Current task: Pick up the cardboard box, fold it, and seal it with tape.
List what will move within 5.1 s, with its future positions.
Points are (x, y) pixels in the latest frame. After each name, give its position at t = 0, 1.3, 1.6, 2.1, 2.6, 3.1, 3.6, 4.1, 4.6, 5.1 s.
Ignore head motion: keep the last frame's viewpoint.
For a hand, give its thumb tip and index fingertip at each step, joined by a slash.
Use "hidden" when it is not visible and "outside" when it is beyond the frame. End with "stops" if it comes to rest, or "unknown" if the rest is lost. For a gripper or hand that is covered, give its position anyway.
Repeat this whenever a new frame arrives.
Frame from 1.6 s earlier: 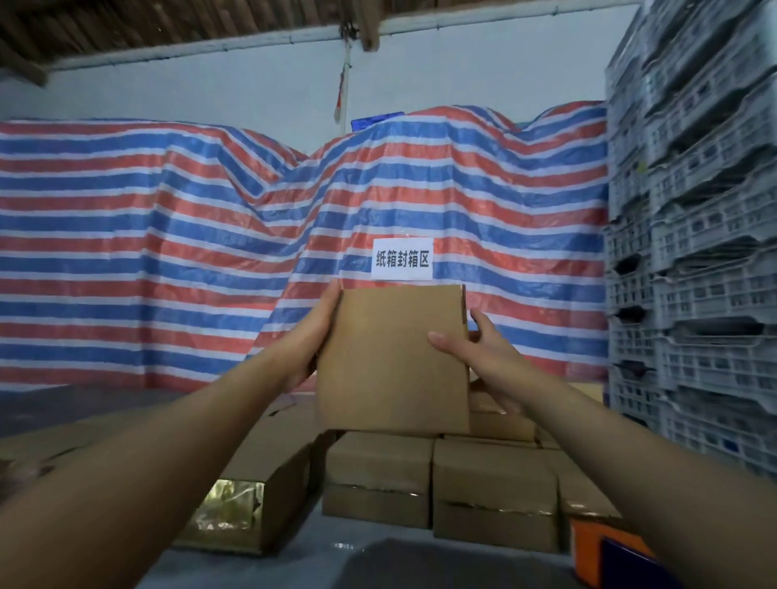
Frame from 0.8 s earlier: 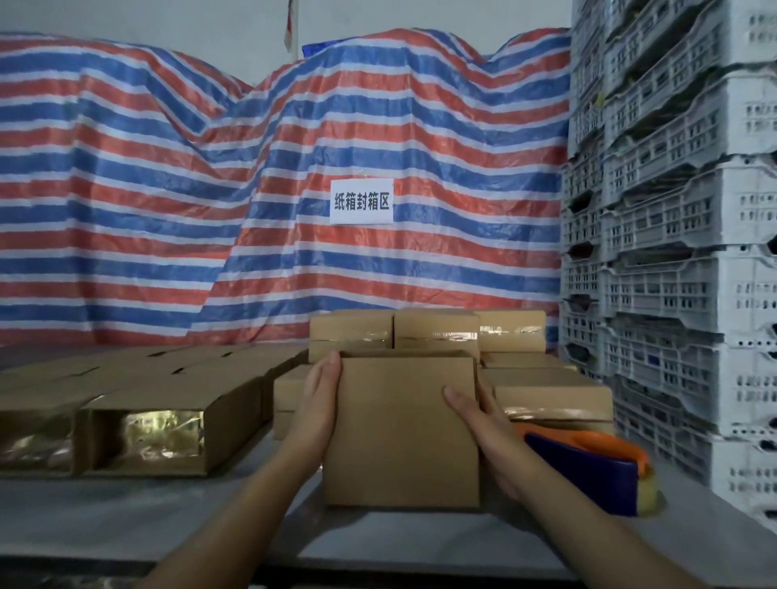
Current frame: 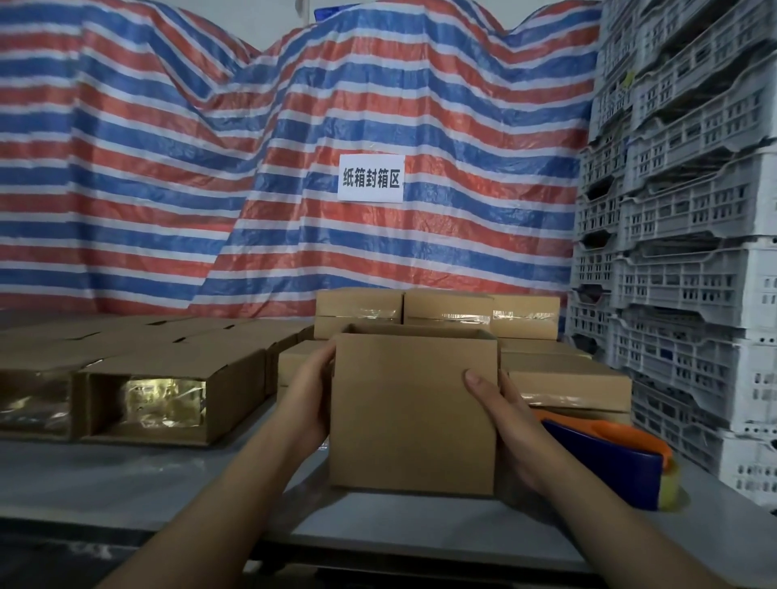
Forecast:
left hand: (348, 339)/(375, 352) (354, 330)/(370, 302) (354, 320)/(348, 323) (353, 310)/(377, 343) (339, 350)/(369, 363) (348, 315)/(370, 333) (330, 319)/(358, 332) (342, 332)/(364, 341) (347, 361)/(347, 332) (350, 358)/(337, 320)
right hand: (458, 373)/(471, 348) (460, 375)/(472, 349) (462, 378)/(471, 352) (457, 366)/(472, 352) (467, 361)/(478, 319) (483, 348)/(479, 321) (468, 358)/(448, 392) (478, 347)/(440, 362) (469, 373)/(471, 344) (461, 367)/(469, 334)

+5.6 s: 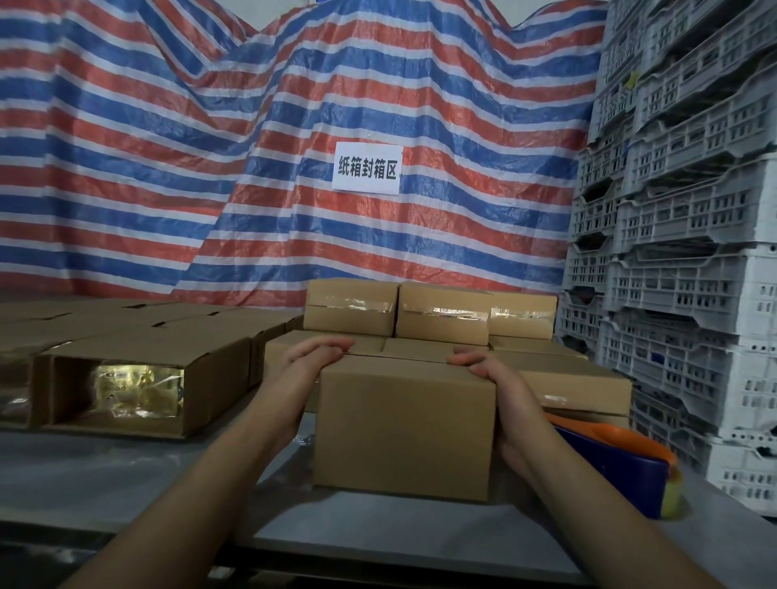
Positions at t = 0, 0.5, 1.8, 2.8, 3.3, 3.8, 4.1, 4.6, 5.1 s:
blue and orange tape dispenser: (619, 466) (619, 466) (569, 451) (440, 309) (439, 308) (455, 313) (444, 318) (436, 323) (426, 329)
left hand: (338, 351)/(353, 341) (430, 348)/(426, 338) (447, 379)/(426, 338) (362, 290)/(388, 312) (388, 290)/(391, 302) (344, 311)/(351, 315) (326, 318)/(331, 324) (312, 350)/(318, 350) (315, 381)/(321, 388)
right hand: (466, 366)/(444, 365) (470, 367)/(447, 365) (533, 428)/(564, 428) (409, 246)/(425, 289) (406, 250)/(421, 293) (413, 258)/(433, 296) (385, 274)/(413, 300) (370, 289)/(406, 310) (361, 303)/(395, 317)

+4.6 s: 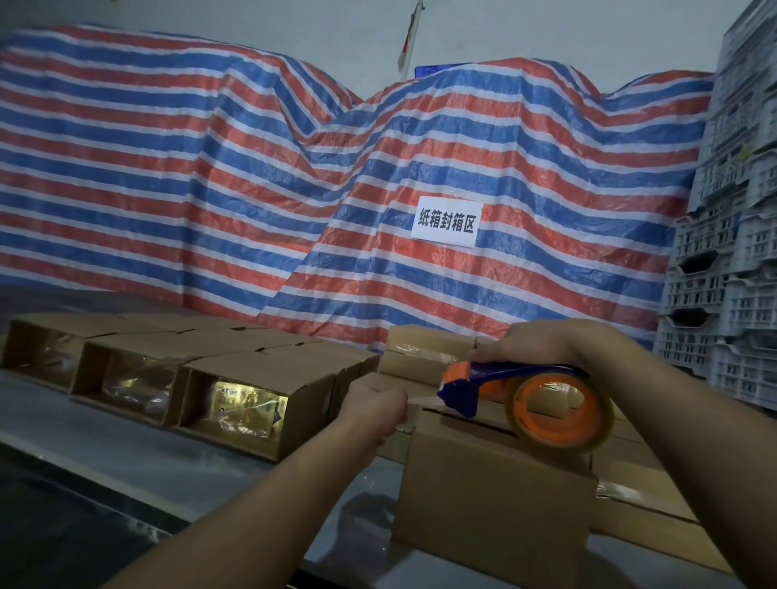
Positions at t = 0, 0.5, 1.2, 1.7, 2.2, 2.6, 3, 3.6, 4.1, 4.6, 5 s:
brown cardboard box: (495, 500) (495, 500) (495, 504) (498, 506) (497, 503) (498, 505) (499, 508) stops
blue and orange tape dispenser: (534, 398) (524, 403) (524, 401) (527, 404) (627, 414) (629, 426) (679, 431) (705, 476) (735, 500) (671, 528) (657, 548)
left hand: (399, 398)/(403, 400) (397, 429)/(402, 437) (406, 439)/(402, 456) (469, 429)/(457, 398) (474, 451)/(449, 419) (531, 463)/(489, 404) (532, 480)/(494, 439) (609, 508)/(569, 448) (612, 503)/(586, 435) stops
right hand: (460, 349)/(492, 373) (451, 362)/(479, 379) (450, 365)/(476, 379) (451, 363)/(480, 379) (533, 375)/(579, 389) (533, 387)/(574, 401) (574, 384)/(626, 404) (595, 412)/(631, 436) (617, 444)/(674, 459) (610, 475)/(664, 484) (604, 518)/(652, 553)

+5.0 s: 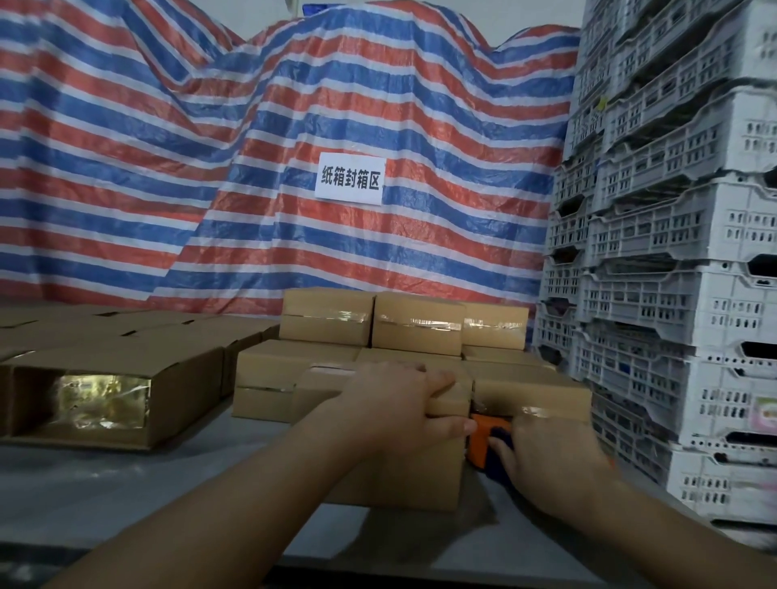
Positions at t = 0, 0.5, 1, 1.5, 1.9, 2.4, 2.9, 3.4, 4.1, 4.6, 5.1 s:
brown cardboard box: (388, 449) (389, 451) (389, 453) (377, 436) (381, 435) (539, 277) (530, 317) (510, 333) (501, 333) stops
blue and orange tape dispenser: (510, 447) (561, 461) stops
left hand: (474, 418)/(458, 362) (473, 416)/(459, 364) (473, 422)/(439, 370) (330, 328)/(314, 322) (337, 381)/(332, 374) (528, 282)/(476, 220) (511, 325)/(499, 281) (492, 318)/(480, 303) (460, 287)/(450, 303) (352, 208)/(328, 233) (68, 182)/(90, 179)
right hand: (479, 432)/(516, 452) (483, 283)/(468, 293) (461, 322)/(440, 329) (452, 361)/(455, 350) (408, 427)/(447, 365) (575, 252)/(576, 265) (559, 287)/(555, 306) (545, 304)/(529, 320) (515, 277)/(519, 283) (433, 215)/(445, 248) (222, 208)/(239, 241)

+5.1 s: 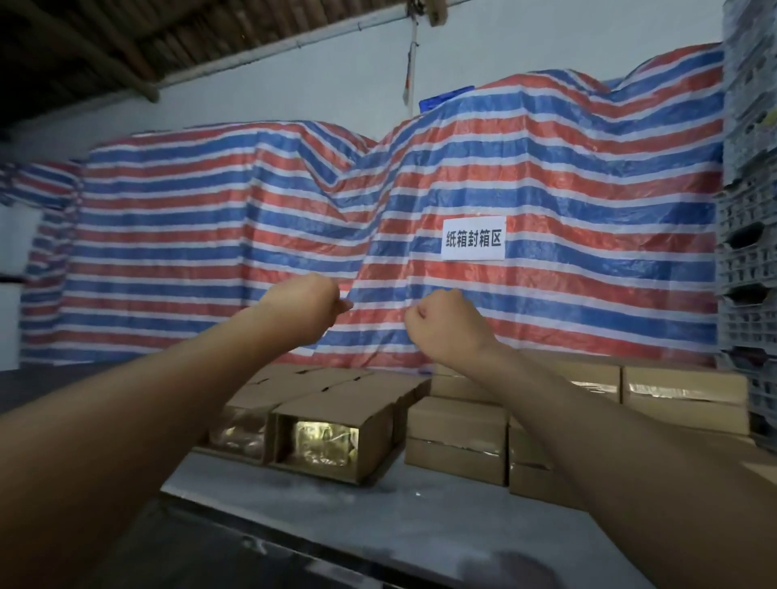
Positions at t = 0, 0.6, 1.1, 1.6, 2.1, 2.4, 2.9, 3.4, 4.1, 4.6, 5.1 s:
brown cardboard box with gold packet: (334, 431) (334, 431) (334, 434) (328, 421) (368, 416) (464, 428) (545, 485) (536, 474) (539, 473) (543, 466) (542, 474)
left hand: (329, 301)/(336, 295) (323, 391)/(320, 363) (306, 424)/(318, 393) (304, 391)/(306, 390) (348, 342)/(342, 341) (423, 344)/(423, 364) (496, 385)/(506, 404) (479, 383)/(497, 400) (464, 386)/(496, 403) (474, 404)/(471, 393) (484, 413)/(493, 412)
right hand: (417, 309)/(435, 334) (338, 367)/(347, 364) (344, 433)/(352, 417) (353, 400)/(351, 413) (412, 351)/(414, 353) (506, 364)/(507, 364) (587, 412)/(589, 421) (582, 388)/(564, 408) (604, 388)/(574, 414) unknown

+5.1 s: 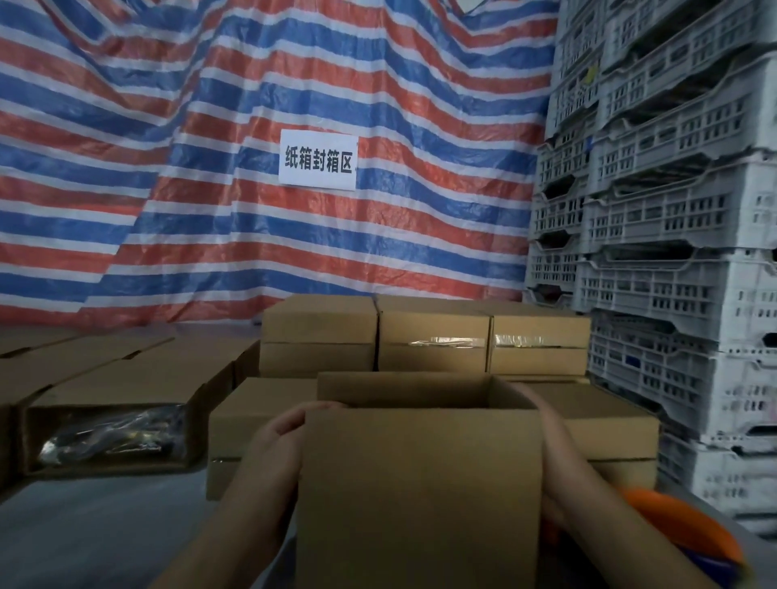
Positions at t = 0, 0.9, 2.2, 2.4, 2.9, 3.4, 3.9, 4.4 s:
brown cardboard box with gold packet: (420, 492) (409, 509) (421, 515) (425, 521) (425, 524) (422, 523) (424, 530) (433, 544)
left hand: (336, 414)/(351, 413) (310, 425)/(326, 435) (349, 427)/(363, 424) (347, 428)/(363, 428) (347, 431)/(359, 385) (344, 425)/(341, 435) (385, 392)/(399, 393) (478, 499)/(456, 415)
right hand: (494, 390)/(469, 403) (491, 365)/(442, 394) (467, 404)/(450, 394) (476, 404)/(450, 399) (475, 428)/(455, 396) (467, 410)/(446, 402) (461, 418)/(446, 415) (473, 416)/(462, 402)

